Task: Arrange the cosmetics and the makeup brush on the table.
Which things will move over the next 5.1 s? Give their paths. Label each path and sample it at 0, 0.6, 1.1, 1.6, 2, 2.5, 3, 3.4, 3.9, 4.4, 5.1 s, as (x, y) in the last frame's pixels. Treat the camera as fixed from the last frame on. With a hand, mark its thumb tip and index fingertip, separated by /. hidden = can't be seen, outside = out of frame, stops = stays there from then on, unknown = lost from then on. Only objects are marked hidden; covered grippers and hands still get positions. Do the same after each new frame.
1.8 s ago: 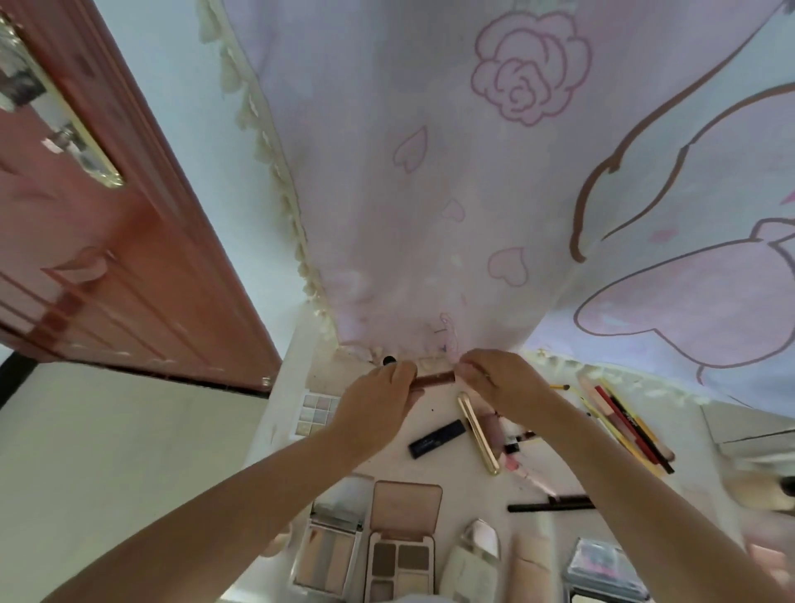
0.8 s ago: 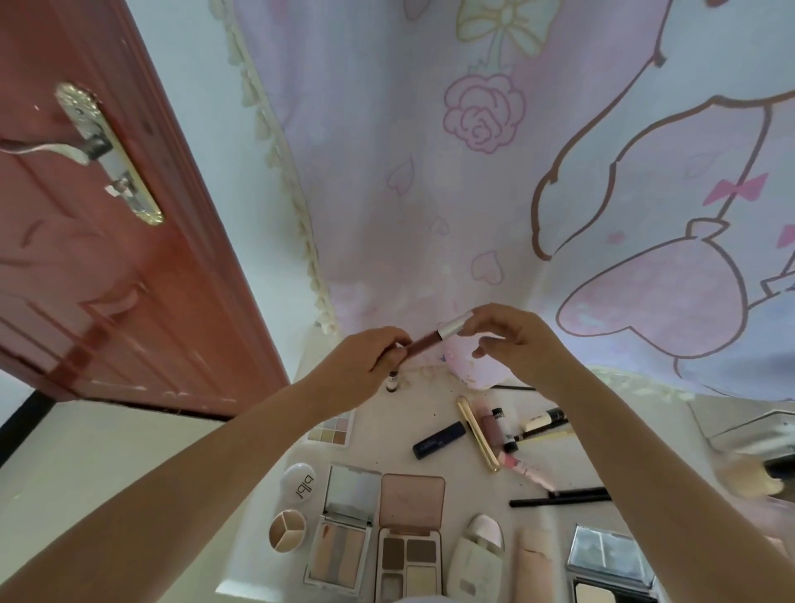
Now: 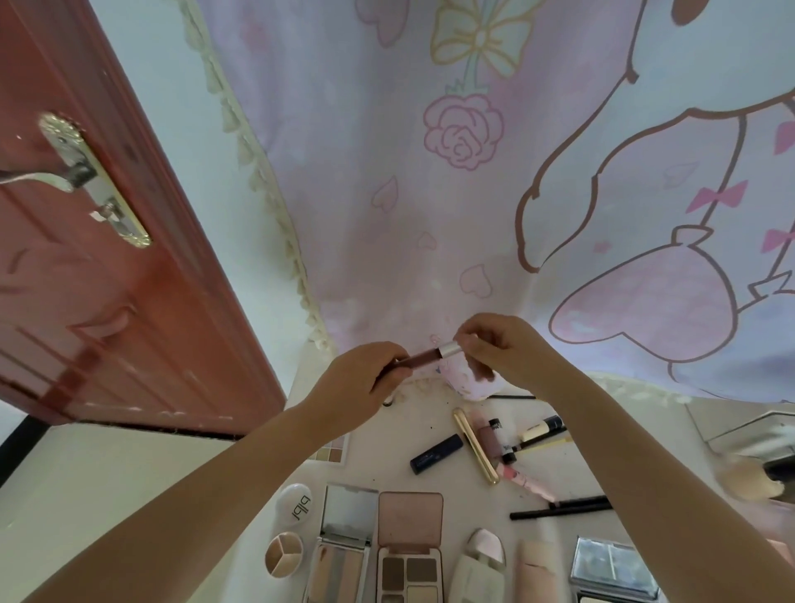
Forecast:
slim brown lip gloss with silver cap: (424, 358) (412, 374) (405, 381) (374, 425) (348, 408) (367, 415) (370, 436) stops
navy blue lipstick: (436, 454) (436, 454) (436, 454) (436, 454) (428, 459) (430, 454) (449, 422) (455, 396) (456, 386) (430, 405) (403, 403)
left hand: (408, 359)/(407, 360) (398, 378)/(400, 376) (387, 390)/(387, 380) (360, 432)/(356, 435) (341, 422)/(334, 433) (366, 427)/(352, 433) (431, 445)/(424, 413) (419, 404)/(426, 395) (418, 398)/(426, 385) (419, 419)/(426, 412) (398, 406)/(388, 401)
right hand: (455, 338)/(455, 351) (438, 354)/(445, 374) (432, 365)/(428, 370) (432, 431)/(431, 427) (444, 455)/(425, 438) (450, 455)/(434, 440) (459, 438)/(453, 413) (485, 415)/(480, 402) (484, 397)/(479, 378) (460, 413)/(453, 392) (438, 449)/(431, 427)

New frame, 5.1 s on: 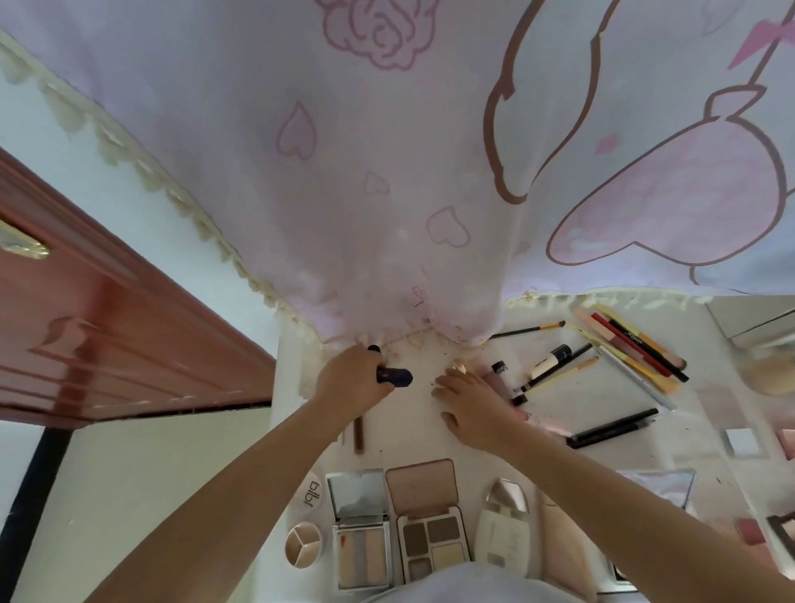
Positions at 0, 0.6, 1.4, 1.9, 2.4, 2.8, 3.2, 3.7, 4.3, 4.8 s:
navy blue lipstick: (393, 375) (411, 366) (403, 360) (397, 356) stops
gold mascara tube: (460, 369) (460, 369) (453, 376) (464, 407) (484, 371) (457, 354) (456, 356) (451, 355) (452, 362) (444, 363)
left hand: (389, 375)/(378, 371) (400, 354)/(390, 350) (406, 354)/(404, 337) (440, 402)/(441, 366) (480, 380)/(467, 388) (446, 367)/(437, 366) (421, 373)/(410, 352) (418, 375)/(411, 352) (417, 385)/(413, 359) (408, 386)/(404, 361)
right hand: (442, 408)/(431, 384) (451, 456)/(442, 417) (468, 428)/(438, 395) (486, 397)/(482, 396) (511, 324)/(502, 345) (492, 313)/(491, 327) (490, 312)/(520, 356) (489, 363)/(474, 341) (487, 348)/(481, 355) (476, 371)/(477, 352)

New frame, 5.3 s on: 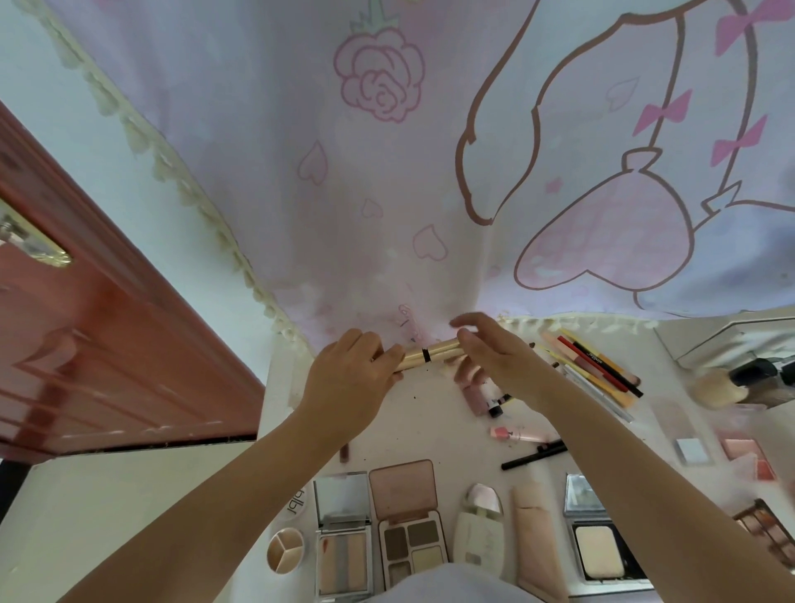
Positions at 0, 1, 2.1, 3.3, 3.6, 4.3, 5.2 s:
gold mascara tube: (421, 357) (417, 364) (415, 370) (415, 395) stops
dusty pink lip gloss with frosted cap: (476, 400) (476, 400) (476, 400) (476, 400) (468, 385) (469, 370) (483, 309)
left hand: (391, 386)/(389, 360) (386, 394)/(385, 367) (383, 411)/(380, 383) (422, 405)/(411, 419) (422, 412)/(407, 428) (456, 398)/(438, 368) (455, 303)/(460, 323)
right hand: (447, 338)/(443, 337) (451, 367)/(445, 341) (442, 363)/(435, 338) (461, 455)/(441, 423) (472, 409)/(470, 395) (480, 360)/(472, 363) (509, 288)/(502, 302)

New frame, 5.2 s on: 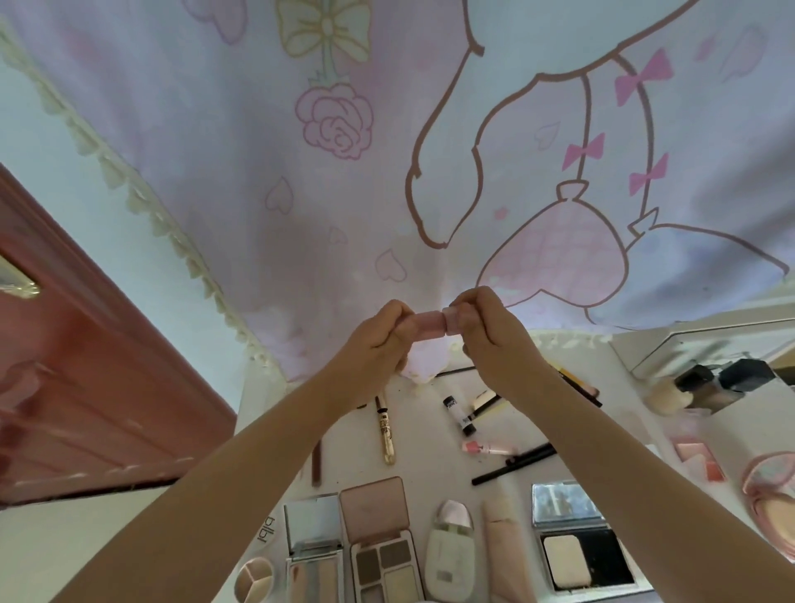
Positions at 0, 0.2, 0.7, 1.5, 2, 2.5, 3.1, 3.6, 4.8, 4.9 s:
dusty pink lip gloss with frosted cap: (437, 323) (431, 311) (418, 302) (430, 253) (432, 250) (421, 241) (423, 251) (413, 262) (332, 434) (339, 427)
left hand: (411, 318)/(415, 336) (406, 306)/(406, 331) (397, 316)/(395, 291) (410, 260)/(405, 237) (401, 278)/(394, 250) (398, 267)/(388, 250) (396, 283)/(389, 261) (399, 271)/(391, 251) (329, 453)/(328, 437) (335, 450)/(336, 426)
right hand: (458, 303)/(451, 315) (446, 294)/(438, 292) (438, 273)/(437, 310) (449, 215)/(454, 263) (443, 226)/(445, 260) (438, 238)/(431, 238) (439, 222)/(429, 247) (433, 249)/(426, 257) (409, 436)/(404, 411) (408, 448)/(404, 412)

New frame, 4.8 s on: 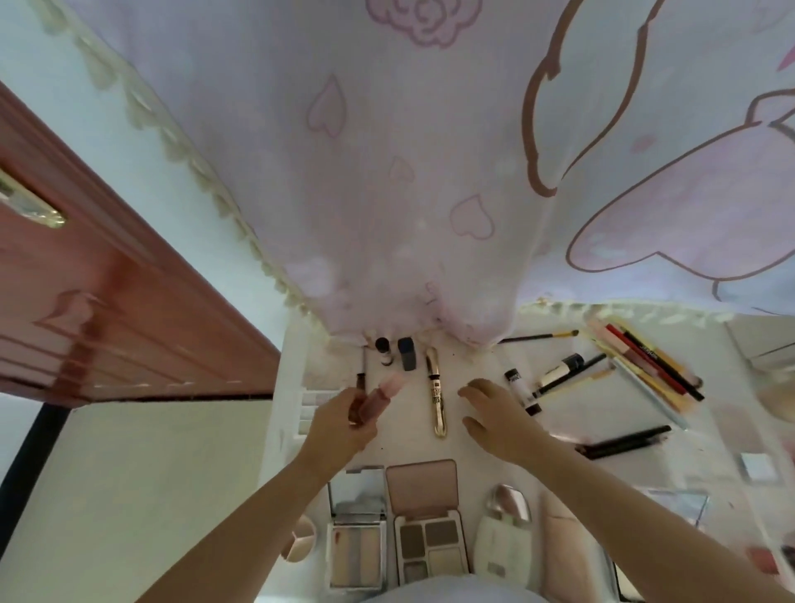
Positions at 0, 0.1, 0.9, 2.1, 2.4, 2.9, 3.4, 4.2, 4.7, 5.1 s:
dusty pink lip gloss with frosted cap: (378, 400) (385, 393) (383, 377) hidden hidden (389, 373) stops
pale pink stick with black ends and barcode: (523, 392) (523, 392) (523, 392) (530, 353) (551, 332) (542, 285) (549, 241) (529, 249) (496, 263) (481, 286)
left hand: (374, 421)/(373, 403) (380, 418)/(381, 391) (391, 381)/(388, 379) (516, 351)/(512, 333) (539, 313)/(519, 356) (518, 253)/(509, 317) (530, 231)/(534, 246) (503, 234)/(500, 262) (469, 252)/(467, 277) (460, 306)/(467, 300)
right hand: (461, 411)/(456, 381) (458, 421)/(456, 380) (454, 432)/(454, 384) (556, 329)/(548, 331) (594, 288)/(572, 300) (599, 237)/(580, 259) (588, 212)/(571, 258) (576, 218)/(560, 241) (532, 277)/(522, 234) (508, 288)/(491, 259)

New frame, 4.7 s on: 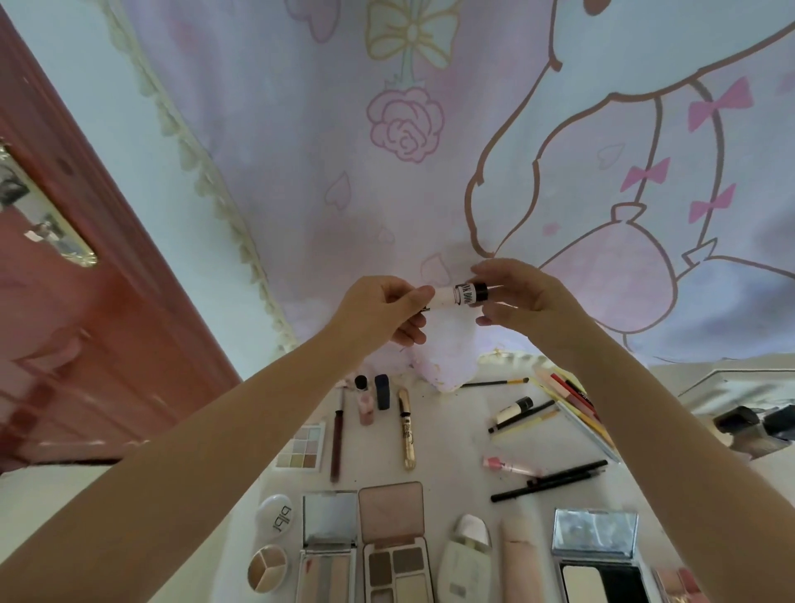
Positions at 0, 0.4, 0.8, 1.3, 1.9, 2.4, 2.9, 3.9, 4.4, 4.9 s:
pale pink stick with black ends and barcode: (451, 296) (441, 314) (387, 397) (392, 412) stops
beige concealer stick with black cap: (514, 410) (514, 410) (514, 410) (514, 410) (514, 410) (503, 406) (493, 370) (474, 281) (473, 221) (497, 155)
left hand: (433, 288)/(431, 305) (426, 330)/(432, 325) (387, 415)/(387, 406) (395, 421)/(394, 417) (396, 422)/(397, 424) (421, 442)/(416, 441) (480, 369)/(479, 385) (447, 270)/(450, 290) (438, 212)/(441, 218) (458, 148)/(457, 156)
right hand: (476, 308)/(467, 275) (461, 319)/(448, 293) (456, 403)/(447, 392) (449, 470)/(443, 430) (497, 424)/(483, 410) (519, 406)/(507, 399) (505, 353)/(506, 372) (497, 259)/(501, 306) (493, 201)/(475, 235) (519, 131)/(504, 167)

